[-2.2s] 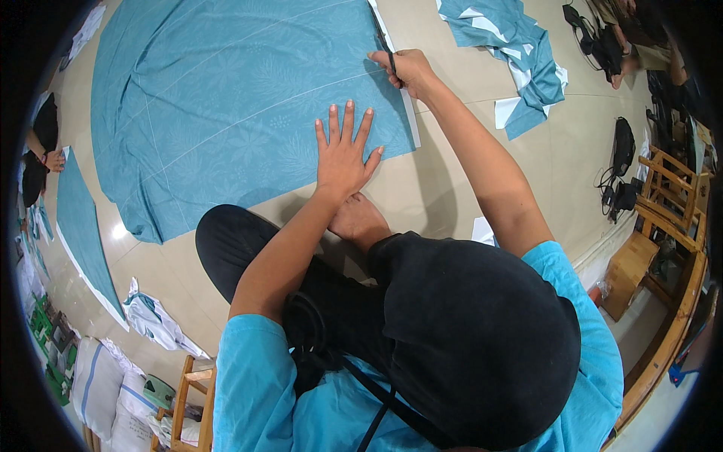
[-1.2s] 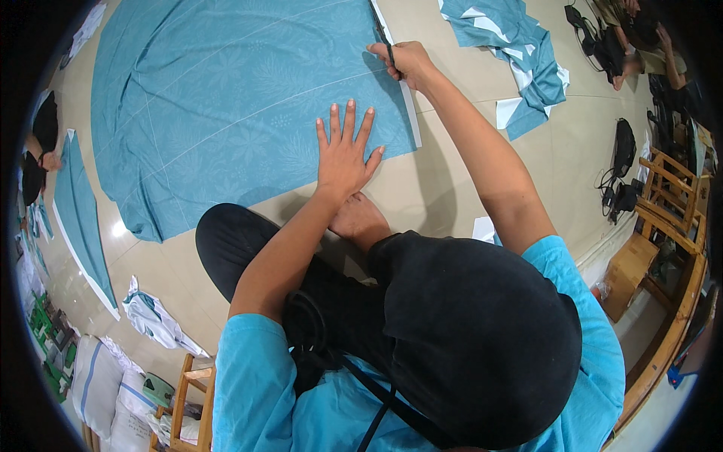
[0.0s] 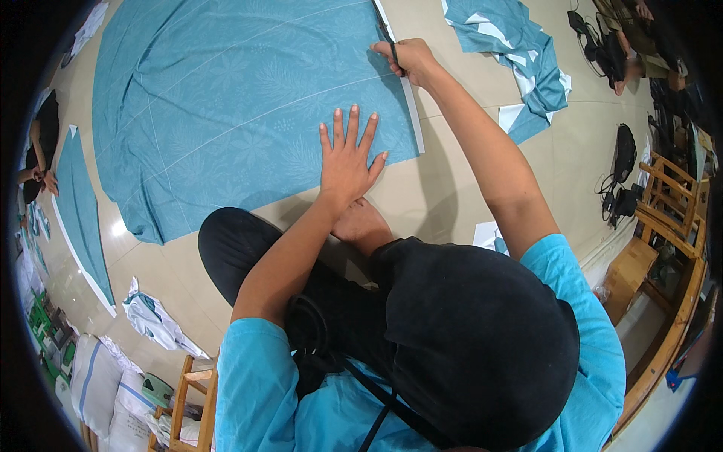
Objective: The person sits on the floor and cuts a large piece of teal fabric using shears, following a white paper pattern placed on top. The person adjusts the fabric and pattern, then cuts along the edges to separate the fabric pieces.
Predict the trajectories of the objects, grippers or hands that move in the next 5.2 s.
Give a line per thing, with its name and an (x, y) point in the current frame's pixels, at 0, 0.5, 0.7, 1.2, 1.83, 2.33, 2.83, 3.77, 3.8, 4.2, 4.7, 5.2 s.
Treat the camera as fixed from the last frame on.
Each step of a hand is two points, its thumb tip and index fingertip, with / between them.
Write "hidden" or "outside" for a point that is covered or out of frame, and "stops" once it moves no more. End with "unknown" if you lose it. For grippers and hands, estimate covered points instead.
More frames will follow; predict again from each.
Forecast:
black-handled metal shears: (391, 40) (390, 35) (389, 34) (389, 33) (387, 25) (386, 24) (386, 23) (384, 23) (384, 23) (383, 16) (381, 14) (395, 43)
right hand: (371, 48)/(386, 58) (368, 40)/(384, 51) (368, 40)/(384, 49) (367, 41)/(383, 50) (364, 31)/(381, 42) (364, 30)/(379, 40) (362, 31)/(379, 40) (363, 30)/(377, 41) (363, 29)/(377, 41) (360, 22)/(377, 32) (358, 20)/(375, 28) (378, 55)/(395, 70)

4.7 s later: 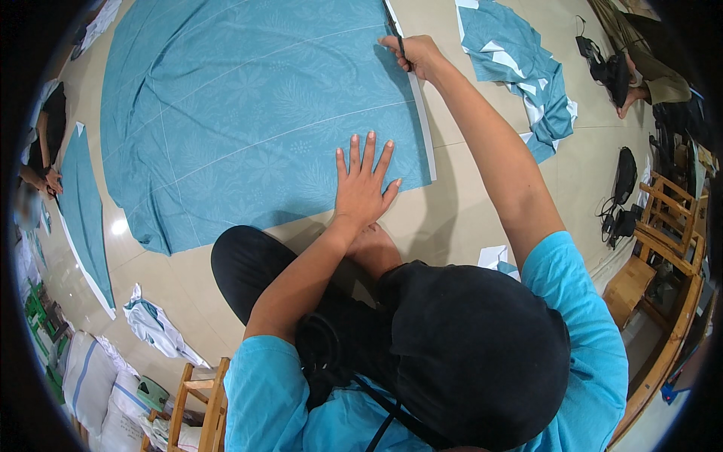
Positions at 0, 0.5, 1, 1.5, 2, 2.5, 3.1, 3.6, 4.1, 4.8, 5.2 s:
black-handled metal shears: (399, 36) (411, 67) (437, 167) (451, 162) (442, 160) (445, 155) (474, 234) (461, 192) (470, 199) (442, 234) (435, 247)
large teal fabric with white edge: (256, 120) (256, 106) (280, 95) (266, 76) (259, 83) (262, 91) (258, 100) (276, 117) (309, 120) (313, 131) (316, 147)
right hand: (376, 41)/(392, 51) (394, 79)/(410, 95) (431, 186)/(441, 188) (441, 181)/(451, 185) (442, 189)/(449, 185) (444, 182)/(452, 178) (462, 255)/(472, 251) (448, 214)/(460, 210) (461, 225)/(469, 218) (431, 251)/(439, 261) (428, 265)/(435, 276)

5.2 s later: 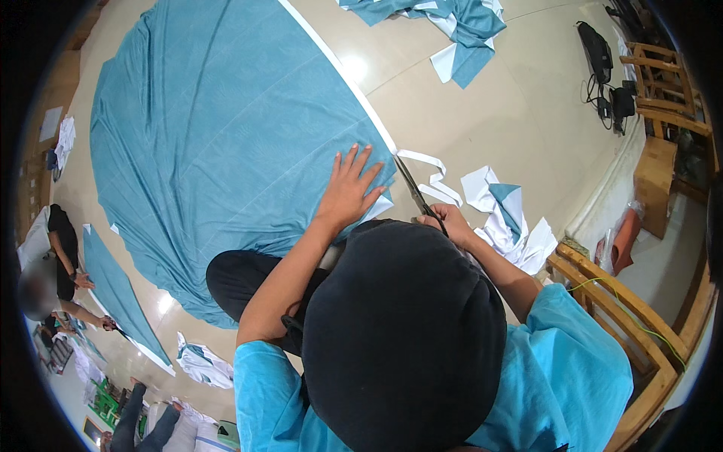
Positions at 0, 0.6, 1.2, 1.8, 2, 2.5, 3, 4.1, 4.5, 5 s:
black-handled metal shears: (418, 198) (412, 188) (413, 187) (413, 187) (413, 187) (410, 180) (408, 176) (403, 164) (403, 164) (401, 159)
right hand: (417, 218)/(432, 226) (409, 206)/(424, 215) (408, 206)/(423, 214) (411, 206)/(424, 214) (411, 207)/(423, 215) (406, 201)/(424, 210) (403, 194)/(418, 202) (397, 183)/(412, 191) (399, 184)/(413, 190) (396, 179)/(410, 186)

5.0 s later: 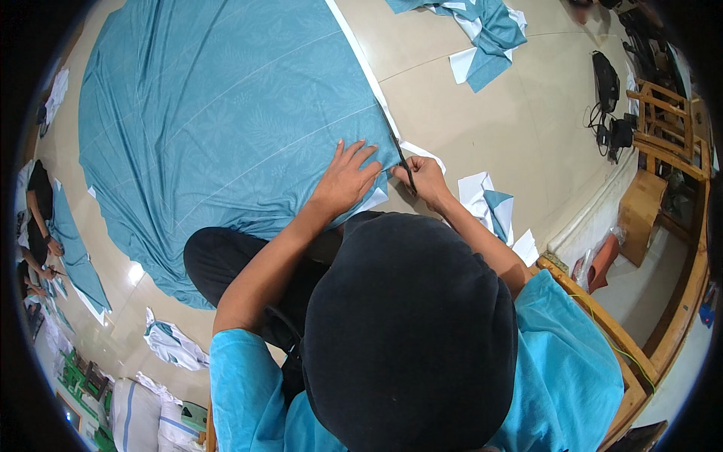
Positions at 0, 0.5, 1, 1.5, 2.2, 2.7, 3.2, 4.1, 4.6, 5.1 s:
black-handled metal shears: (400, 151) (400, 152) (396, 140) (395, 137) (394, 140) (395, 139) (389, 128) (384, 116) (384, 116) (380, 106)
right hand: (392, 171)/(405, 181) (391, 172)/(405, 181) (389, 160)/(401, 170) (389, 159)/(398, 167) (389, 162)/(399, 170) (389, 160)/(399, 170) (382, 147)/(394, 156) (376, 136)/(389, 145) (375, 135)/(388, 144) (370, 126)/(385, 135)

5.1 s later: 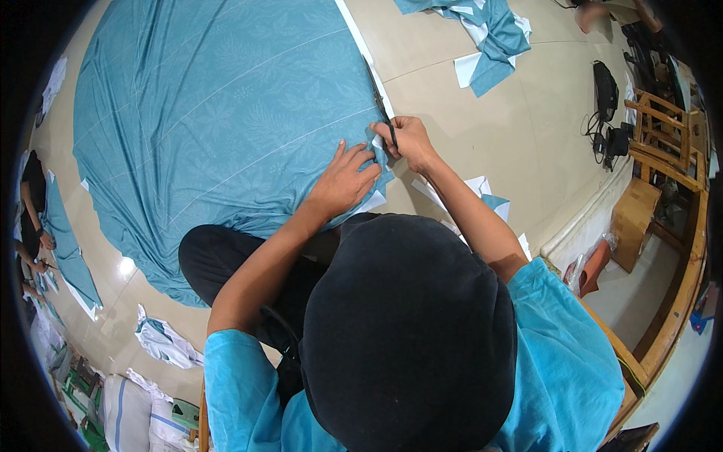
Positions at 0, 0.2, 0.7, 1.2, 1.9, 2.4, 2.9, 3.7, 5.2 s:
black-handled metal shears: (382, 106) (382, 106) (379, 97) (379, 97) (375, 89) (373, 84) (372, 82) (368, 73) (385, 114)
right hand: (371, 126)/(386, 136) (372, 127)/(387, 136) (370, 117)/(384, 127) (369, 117)/(383, 126) (363, 107)/(378, 117) (360, 101)/(375, 111) (359, 98)/(375, 107) (356, 89)/(371, 98) (372, 137)/(394, 144)

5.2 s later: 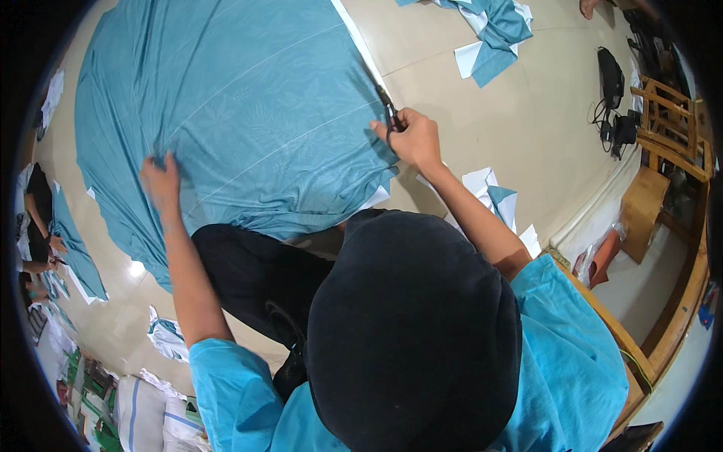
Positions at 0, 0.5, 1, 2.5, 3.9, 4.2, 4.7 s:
black-handled metal shears: (386, 104) (363, 137) (392, 163) (412, 142) (423, 121) (454, 125) (412, 177)
left hand: (171, 149)/(154, 153) (185, 236)/(181, 241) (199, 256)/(191, 255) (275, 183)/(270, 168) (359, 155)/(360, 144) (368, 162)/(372, 148) (364, 156)/(369, 149)
right hand: (374, 127)/(397, 133) (378, 164)/(389, 159) (396, 185)/(407, 183) (423, 168)/(428, 157) (418, 146)/(432, 143) (441, 147)/(456, 153) (413, 201)/(427, 211)

